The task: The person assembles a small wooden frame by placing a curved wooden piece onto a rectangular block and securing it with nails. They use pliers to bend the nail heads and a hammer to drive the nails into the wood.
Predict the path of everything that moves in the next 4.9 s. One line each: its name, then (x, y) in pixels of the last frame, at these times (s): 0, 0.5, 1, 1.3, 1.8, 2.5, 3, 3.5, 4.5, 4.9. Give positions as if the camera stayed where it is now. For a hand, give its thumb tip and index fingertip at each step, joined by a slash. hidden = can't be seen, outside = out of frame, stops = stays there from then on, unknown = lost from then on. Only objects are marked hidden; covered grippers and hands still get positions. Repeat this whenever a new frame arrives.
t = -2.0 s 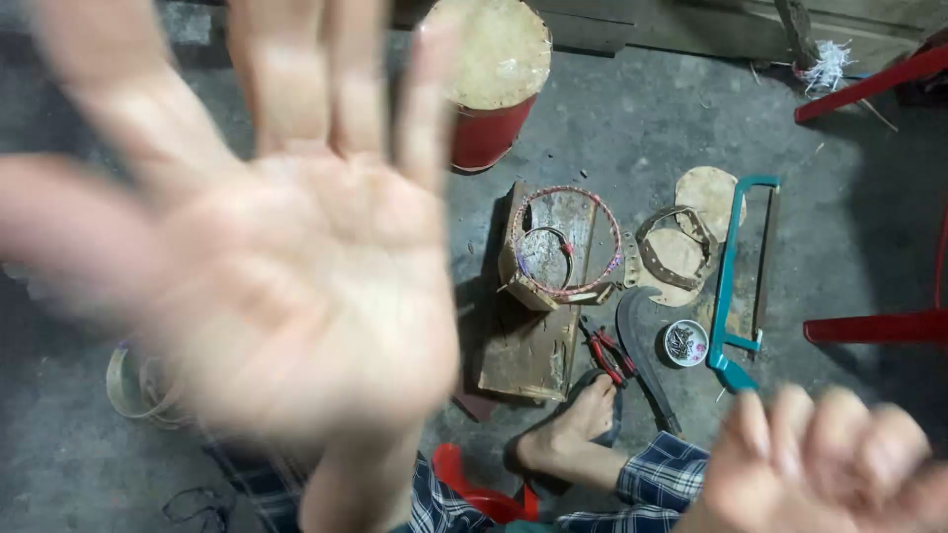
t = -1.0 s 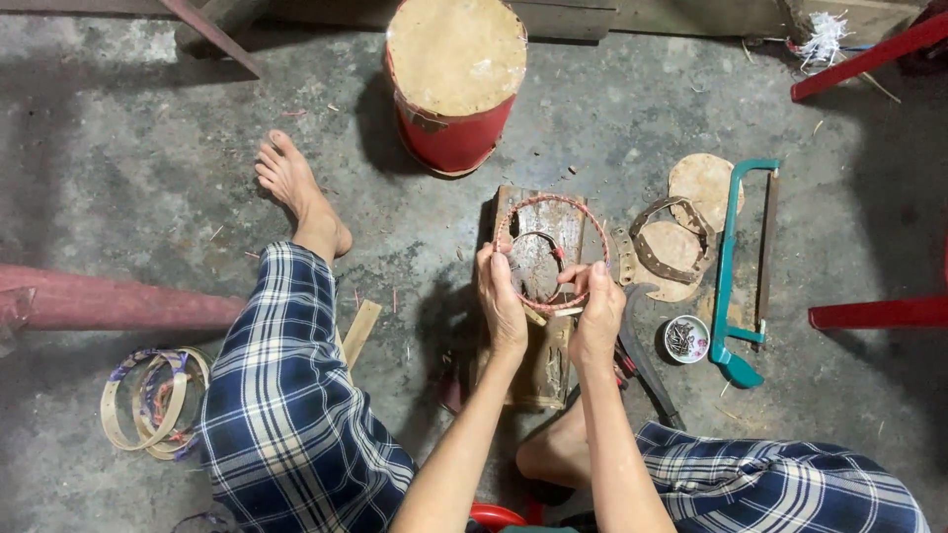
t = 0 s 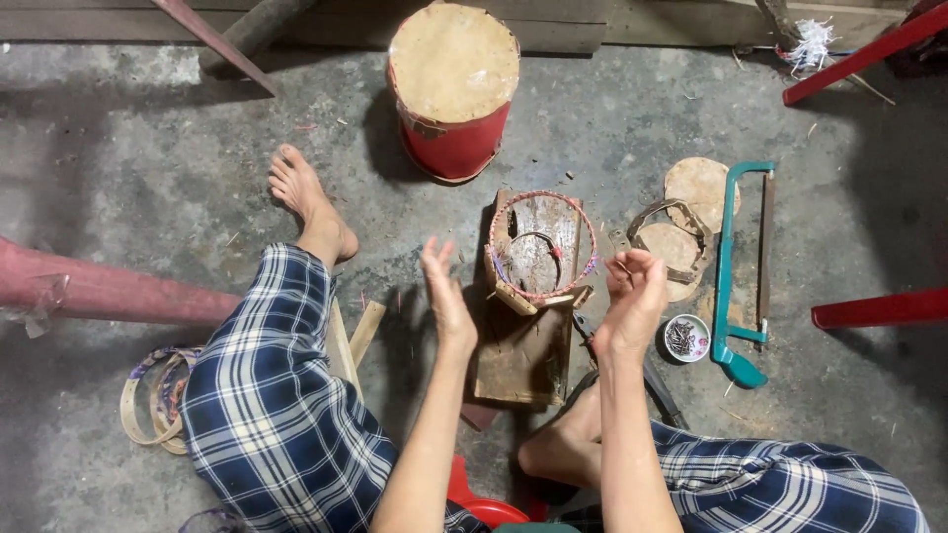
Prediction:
wooden slat drum frame with two hoops: (541, 258) (541, 258) (541, 258) (541, 258) (541, 258) (541, 258) (541, 258) (546, 257) (574, 246) (579, 246)
pale wooden slat: hidden hidden hidden hidden hidden (365, 318) (401, 279) (461, 237) (501, 288) (506, 303)
tan wooden slat: hidden hidden hidden (330, 330) (356, 333) (388, 332) stops
left hand: (421, 253)/(432, 233) (386, 314)/(358, 307) (360, 355)/(331, 330) (357, 364)/(326, 327) (336, 345)/(319, 335) (366, 337)/(352, 327) (401, 263)/(396, 252) (466, 206)/(468, 205) (499, 267)/(497, 254) (500, 279)/(505, 274)
right hand: (666, 261)/(636, 251) (675, 263)/(649, 261) (670, 270)/(656, 271) (668, 273)/(658, 273) (660, 275)/(649, 275) (659, 273)/(647, 274) (624, 263)/(619, 260) (583, 271)/(590, 259) (605, 284)/(611, 266) (608, 287)/(606, 277)

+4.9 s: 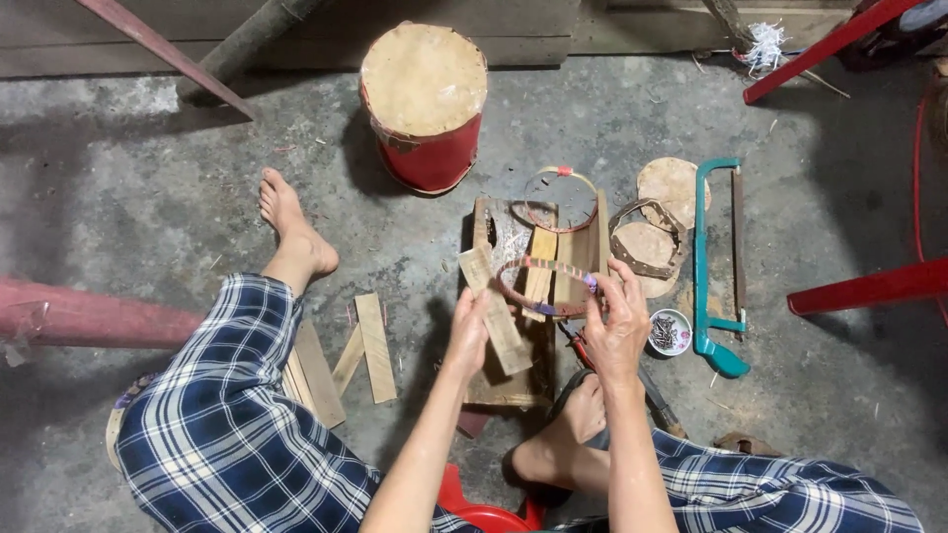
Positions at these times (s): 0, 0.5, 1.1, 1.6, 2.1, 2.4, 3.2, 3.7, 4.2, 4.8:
wooden slat drum frame with two hoops: (560, 252) (564, 260) (562, 262) (556, 269) (552, 274) (550, 273) (545, 270) stops
pale wooden slat: (495, 311) (504, 285) (513, 278) stops
left hand: (486, 288)/(492, 282) (500, 270)/(488, 259) (499, 316)/(506, 282) (510, 330)/(521, 312) (502, 330)/(510, 314) (507, 324)/(511, 318) (516, 330)/(513, 318) (520, 325)/(515, 317) (504, 330)/(502, 314) (502, 336)/(502, 319)
right hand: (590, 291)/(587, 281) (597, 319)/(594, 307) (597, 322)/(590, 310) (588, 332)/(579, 306) (574, 348)/(602, 288) (584, 320)/(604, 293) (572, 311)/(589, 287) (572, 312)/(587, 289) (560, 313)/(581, 292) (555, 314)/(580, 291)

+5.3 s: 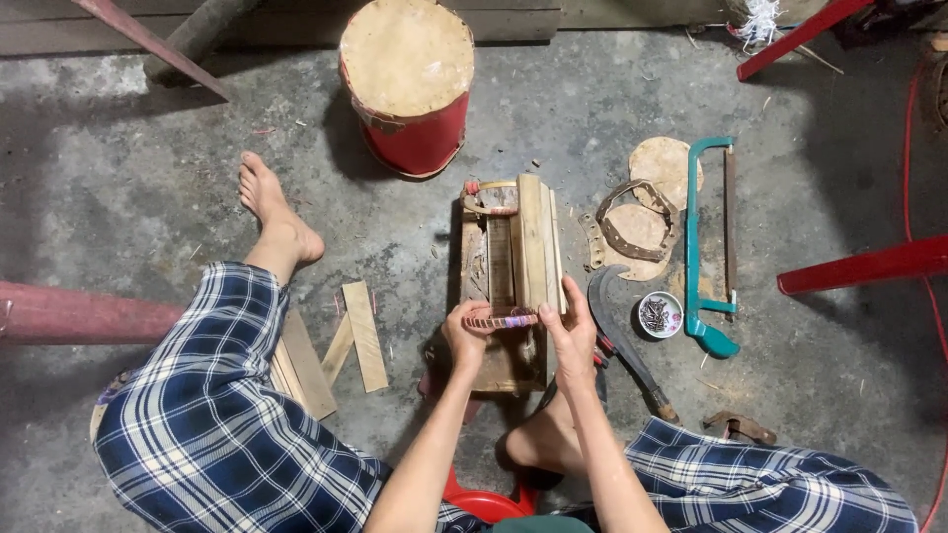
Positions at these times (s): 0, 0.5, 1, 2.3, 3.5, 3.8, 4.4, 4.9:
right hand: (537, 304)/(566, 275) (565, 299)/(572, 281) (574, 307)/(565, 303) (569, 304)/(558, 304) (571, 304)/(561, 302) (570, 303)/(559, 301) (570, 299)/(556, 295) (594, 303)/(575, 299)

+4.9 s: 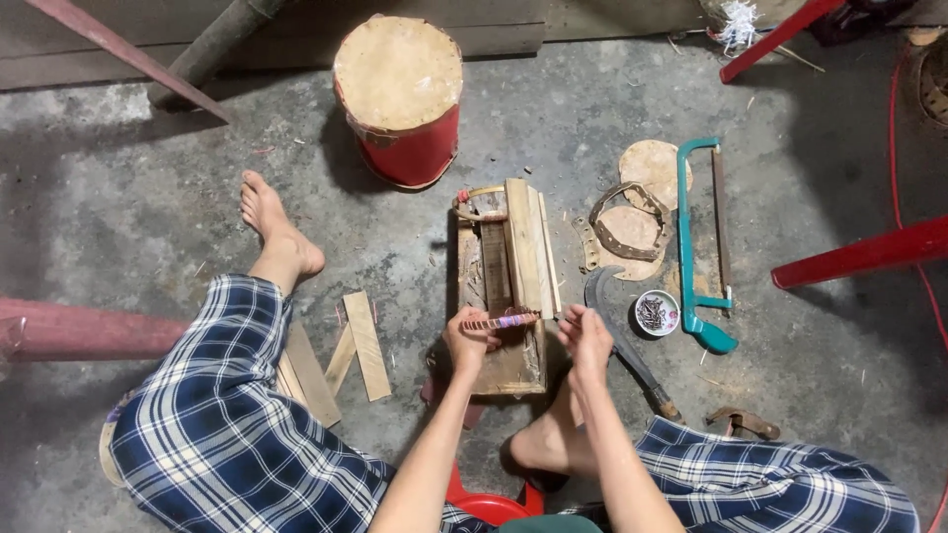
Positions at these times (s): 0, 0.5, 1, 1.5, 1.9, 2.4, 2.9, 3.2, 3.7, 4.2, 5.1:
wooden slat drum frame with two hoops: (515, 255) (516, 257) (527, 256) (529, 241) (523, 232) (501, 229) (506, 232) (495, 238) (461, 237) (474, 255) (477, 260)
left hand: (486, 315)/(489, 317) (484, 316)/(487, 318) (488, 319)/(489, 321) (511, 294)/(477, 276) (516, 296)/(457, 258) (467, 295)/(452, 276) (506, 294)/(443, 247) (469, 281)/(446, 255) (455, 302)/(435, 285) (479, 302)/(434, 270) (471, 297)/(441, 271)
right hand: (593, 308)/(574, 305) (653, 284)/(653, 282) (550, 286)/(567, 256) (576, 292)/(565, 272) (579, 286)/(526, 284) (550, 288)/(526, 281) (536, 289)/(532, 264) (516, 294)/(514, 278) (523, 341)/(514, 304) (514, 327)/(513, 330) (504, 323)/(509, 324)

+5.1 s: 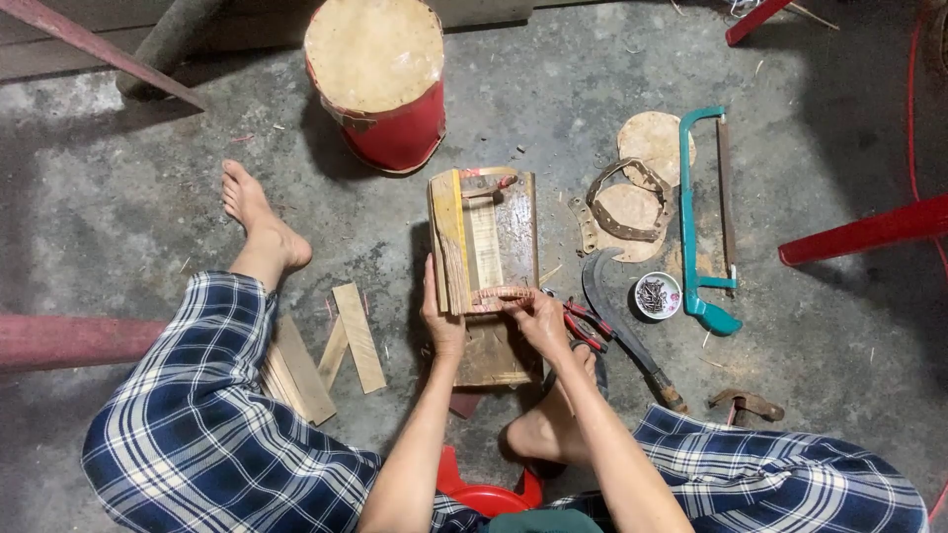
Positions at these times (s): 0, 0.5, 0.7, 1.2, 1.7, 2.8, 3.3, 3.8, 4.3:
left hand: (466, 283)/(433, 256) (463, 280)/(432, 253) (462, 279)/(433, 253) (460, 291)/(426, 260) (489, 314)/(449, 291) (498, 299)/(459, 303) (497, 298)/(463, 299) (501, 307)/(458, 306) (497, 322)/(461, 318)
right hand: (502, 307)/(506, 308) (502, 307)/(508, 308) (501, 306)/(506, 308) (502, 307)/(504, 308) (503, 306)/(504, 304) (513, 216)/(530, 174) (510, 209)/(521, 187) (517, 200)/(516, 193) (516, 196)/(515, 192)

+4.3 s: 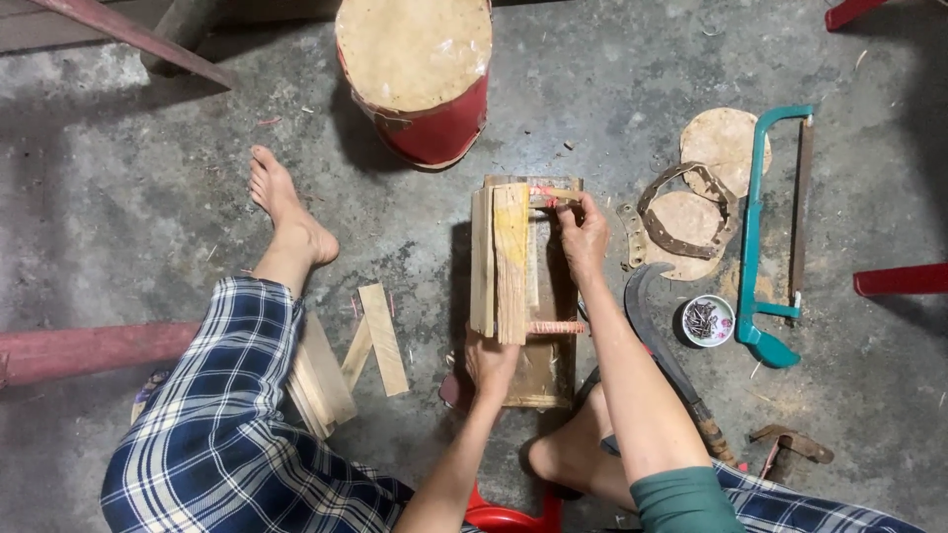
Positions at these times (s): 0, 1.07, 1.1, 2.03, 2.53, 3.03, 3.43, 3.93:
left hand: (529, 334)/(491, 324) (535, 328)/(486, 316) (534, 328)/(485, 316) (529, 334)/(490, 328) (495, 336)/(499, 323) (530, 326)/(493, 316) (528, 334)/(492, 323) (517, 330)/(490, 317)
right hand: (562, 205)/(562, 200) (558, 202)/(559, 200) (558, 202)/(559, 200) (558, 202)/(560, 200) (558, 208)/(569, 190) (598, 285)/(599, 270) (533, 328)/(549, 321) (539, 328)/(546, 329)

